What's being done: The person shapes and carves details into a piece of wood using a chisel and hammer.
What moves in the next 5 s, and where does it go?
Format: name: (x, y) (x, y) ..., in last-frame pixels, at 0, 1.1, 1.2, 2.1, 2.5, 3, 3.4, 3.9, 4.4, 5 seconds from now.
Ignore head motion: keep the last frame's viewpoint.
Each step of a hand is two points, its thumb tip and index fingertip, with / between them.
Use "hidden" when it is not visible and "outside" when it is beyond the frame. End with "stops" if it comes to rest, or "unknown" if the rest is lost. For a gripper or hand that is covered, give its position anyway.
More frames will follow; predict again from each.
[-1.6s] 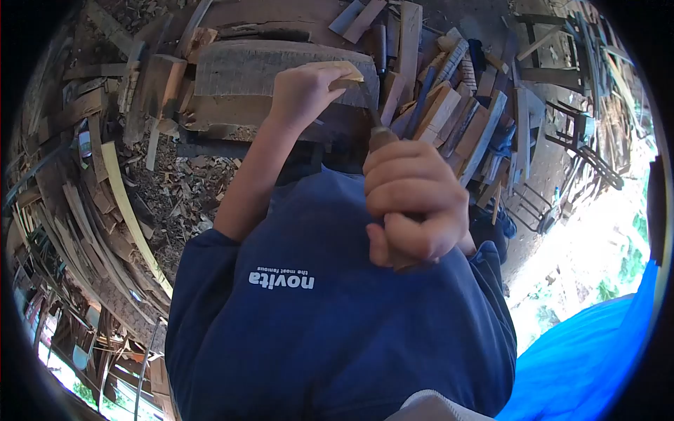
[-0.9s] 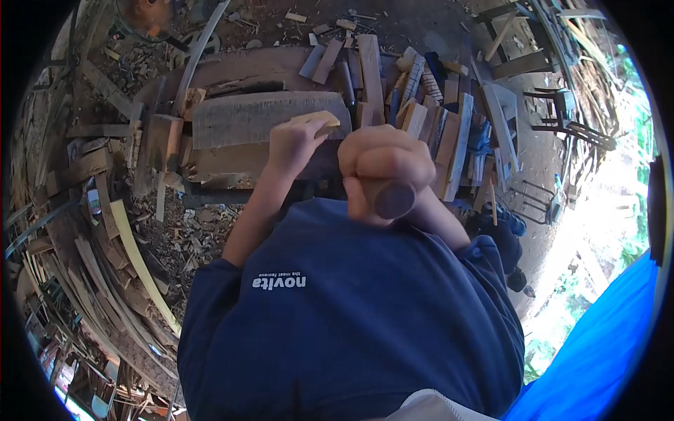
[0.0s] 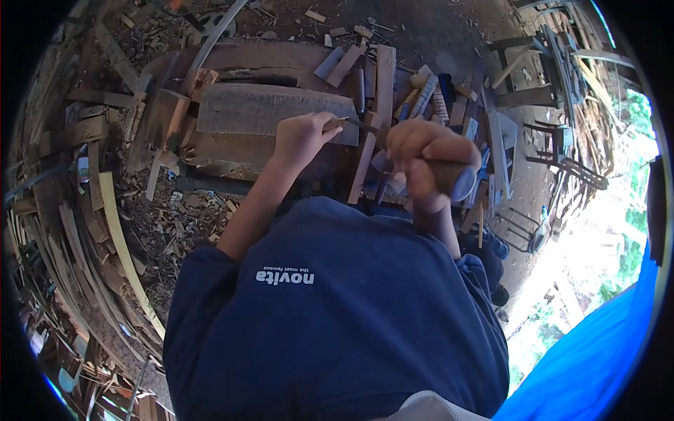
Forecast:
light notched wooden board: (332, 123) (331, 126) (317, 116) (307, 120) stops
chisel with round wooden handle: (405, 145) (440, 203) (442, 202) (408, 158) (387, 133) stops
long thin dark saw blade: (389, 163) (389, 163) (389, 163) (389, 163) (389, 163) (389, 163) (399, 164) (362, 113) (357, 147) (355, 147)
left hand: (339, 129)/(331, 123) (330, 142)/(336, 123) (317, 135)/(323, 111) (344, 143)/(335, 111) (346, 142)/(345, 109) (338, 106)/(337, 88) (338, 104)/(337, 94) (335, 104)/(334, 94) (332, 105)/(326, 95) (332, 103)/(329, 92)
right hand: (405, 165)/(421, 159) (432, 194)/(442, 194) (434, 193)/(449, 191) (417, 168)/(420, 168) (382, 164)/(379, 162) (379, 166)/(386, 156) (384, 186)/(398, 180) (358, 154)/(361, 150) (358, 192)/(361, 184) (362, 190)/(365, 181)

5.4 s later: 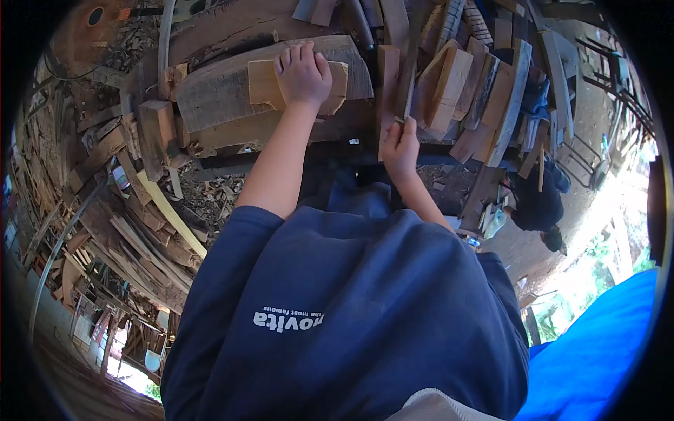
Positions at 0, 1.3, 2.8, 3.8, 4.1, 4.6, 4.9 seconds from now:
long thin dark saw blade: (409, 72) (341, 59) (356, 76) (352, 72) (417, 110) (423, 114) (399, 98)
left hand: (320, 55)/(312, 42) (349, 98)/(308, 29) (319, 68)/(314, 57) (317, 68)/(314, 59) (318, 70)/(314, 61) (334, 80)/(324, 70) (336, 78)/(334, 70)
right hand: (394, 125)/(397, 119) (364, 125)/(364, 88) (398, 137)/(380, 95) (390, 138)/(375, 96) (440, 187)/(438, 144) (433, 201)/(440, 162) (422, 184)/(427, 145)

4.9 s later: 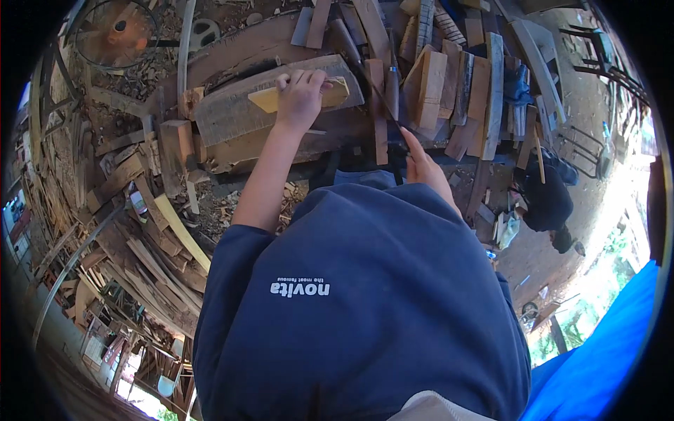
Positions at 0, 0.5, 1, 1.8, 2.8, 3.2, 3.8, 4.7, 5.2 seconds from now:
light notched wooden board: (298, 96) (304, 92) (309, 86) (309, 85) (314, 82) stops
long thin dark saw blade: (377, 93) (361, 87) (364, 88) (359, 91) (367, 85) (367, 83) (372, 92) (356, 68) (362, 75)
left hand: (326, 86)/(323, 79) (332, 70)/(329, 68) (338, 63)/(330, 50) (337, 64)/(329, 62) (341, 54)/(334, 53) (338, 55)/(332, 54) stops
right hand: (408, 165)/(407, 129) (387, 147)/(380, 110) (389, 150)/(385, 113) (378, 132)/(379, 125) (391, 127)/(391, 120) (390, 128)/(392, 120) (394, 137)/(398, 136) (377, 101)/(378, 98) (387, 118)/(386, 113)

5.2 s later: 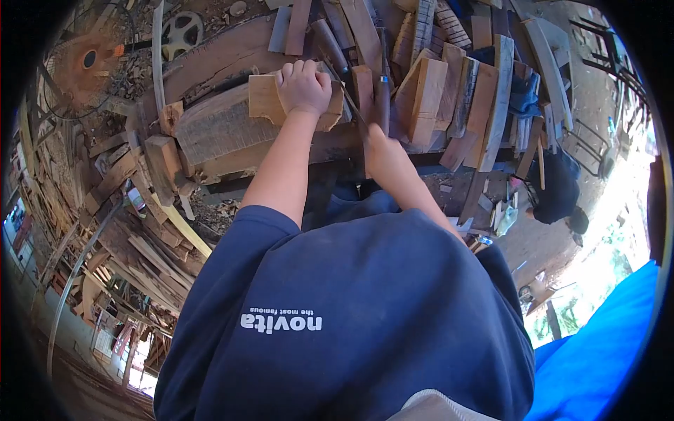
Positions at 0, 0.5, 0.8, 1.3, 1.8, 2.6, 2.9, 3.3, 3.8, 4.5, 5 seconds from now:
long thin dark saw blade: (347, 95) (368, 102) (348, 97) (347, 93) (346, 92) (344, 90) (343, 89) (332, 75) (333, 78) (331, 75) (355, 100)
right hand: (374, 146)/(373, 139) (392, 158)/(395, 156) (374, 146)/(379, 140) (376, 143)/(380, 135) (379, 143)/(380, 133) (373, 133)/(374, 126) (373, 133)/(374, 125) (364, 118)/(366, 112) (365, 121)/(368, 115) (367, 119)/(367, 111) (389, 147)/(390, 142)

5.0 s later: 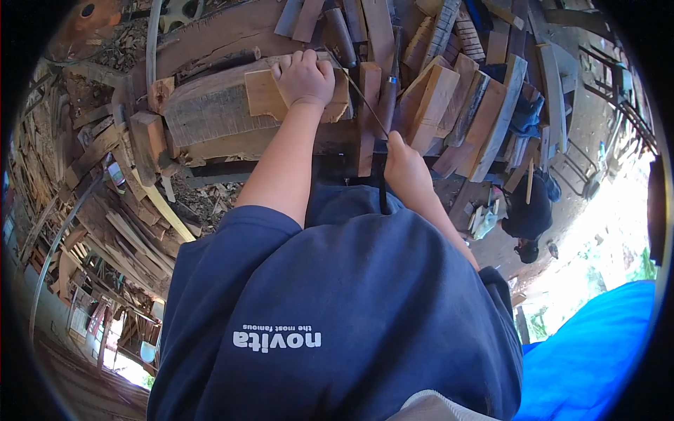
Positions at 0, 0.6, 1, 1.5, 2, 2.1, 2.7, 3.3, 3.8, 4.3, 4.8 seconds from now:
long thin dark saw blade: (362, 99) (345, 75) (359, 102) (341, 65) (355, 107) (357, 111) (360, 120) (363, 108) (345, 91) (350, 78) (356, 102)
left hand: (319, 60)/(314, 64) (319, 61)/(312, 64) (320, 60)/(314, 57) (320, 61)/(314, 60) (331, 65)/(323, 63) (330, 66)/(323, 61) (331, 67)/(324, 63) (328, 65)/(321, 64) stops
right hand: (391, 152)/(393, 147) (368, 118)/(369, 111) (379, 152)/(381, 146) (359, 115)/(362, 113) (366, 159)/(369, 156) (364, 160)/(368, 156) (369, 174)/(369, 163) (373, 155)/(375, 149) (363, 147)/(364, 140) (363, 126)/(366, 125) (375, 155)/(377, 152)

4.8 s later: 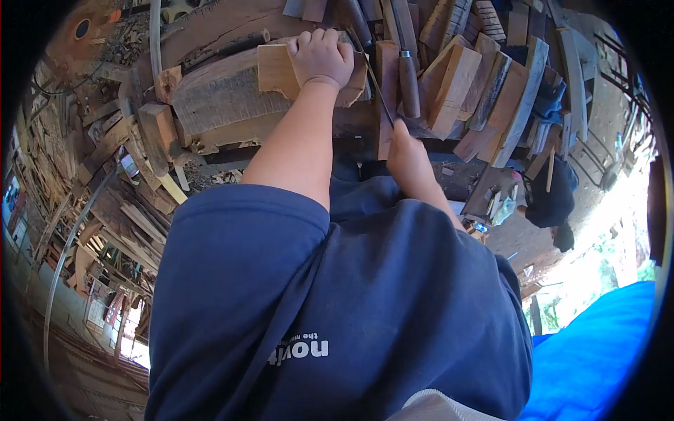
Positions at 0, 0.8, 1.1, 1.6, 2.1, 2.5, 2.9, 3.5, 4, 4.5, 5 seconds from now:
long thin dark saw blade: (374, 82) (381, 98) (377, 77) (384, 86) (389, 93) (370, 59) (371, 62) (353, 40) (391, 77) (381, 95) (391, 92)
right hand: (395, 138)/(397, 135) (400, 154)/(400, 149) (405, 136)/(408, 137) (409, 146)/(412, 145) (410, 149)/(410, 143) (390, 114)/(392, 114) (396, 110)/(399, 109) (384, 92)/(385, 90) (424, 129)/(425, 120) (408, 153)/(407, 145) (414, 149)/(417, 148)

